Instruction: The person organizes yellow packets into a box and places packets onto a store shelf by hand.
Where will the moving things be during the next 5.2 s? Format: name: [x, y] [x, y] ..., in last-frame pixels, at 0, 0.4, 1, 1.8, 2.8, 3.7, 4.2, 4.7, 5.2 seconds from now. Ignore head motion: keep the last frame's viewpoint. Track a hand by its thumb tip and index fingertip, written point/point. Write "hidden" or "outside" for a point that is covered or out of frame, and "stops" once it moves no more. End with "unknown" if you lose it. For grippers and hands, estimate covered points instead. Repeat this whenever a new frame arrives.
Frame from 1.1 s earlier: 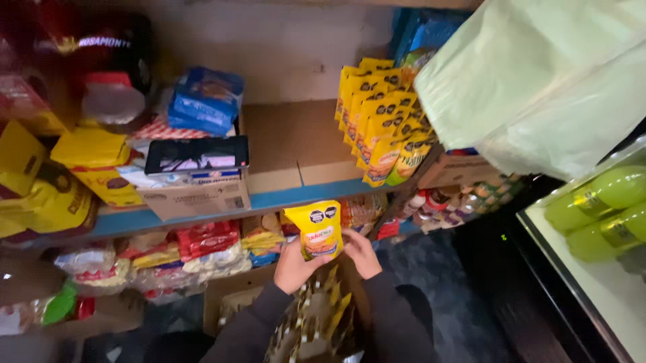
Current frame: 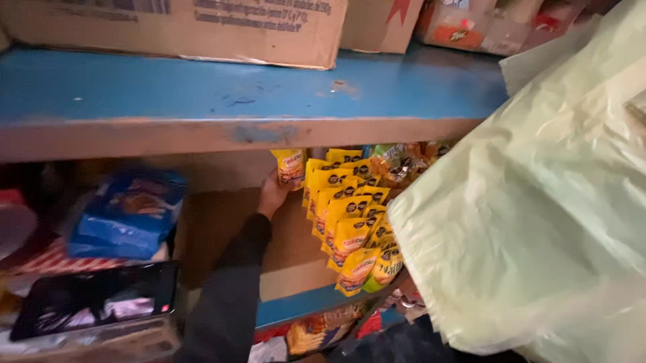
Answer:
yellow mayonnaise packet: [290, 167] [305, 166] [308, 152] hidden hidden hidden hidden hidden hidden
left hand: [303, 180]/[296, 167] [316, 185]/[313, 174] [307, 184]/[305, 171] [304, 266]/[300, 245] outside outside outside outside outside

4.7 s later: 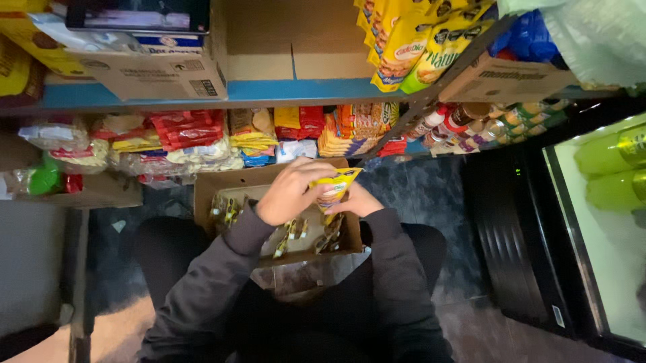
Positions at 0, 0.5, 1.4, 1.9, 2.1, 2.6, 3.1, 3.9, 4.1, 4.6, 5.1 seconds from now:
yellow mayonnaise packet: [337, 188] [316, 172] [321, 154] [322, 160] [321, 160] [320, 157] [319, 159] [301, 168] [304, 154] outside outside
left hand: [330, 186]/[338, 176] [278, 154]/[281, 149] [300, 168]/[301, 155] [304, 179]/[302, 162] [299, 176]/[298, 164] [298, 177]/[298, 164] [295, 174]/[296, 161] [310, 198]/[304, 176] [316, 183]/[309, 158] [326, 40]/[312, 33] outside
right hand: [326, 215]/[322, 187] [304, 208]/[304, 183] [313, 161]/[310, 158] [302, 167]/[308, 160] [300, 170]/[306, 163] [296, 170]/[305, 161] [293, 175]/[304, 161] [294, 191]/[295, 172] [310, 170]/[311, 145] [332, 135]/[312, 133] [323, 134]/[305, 136]

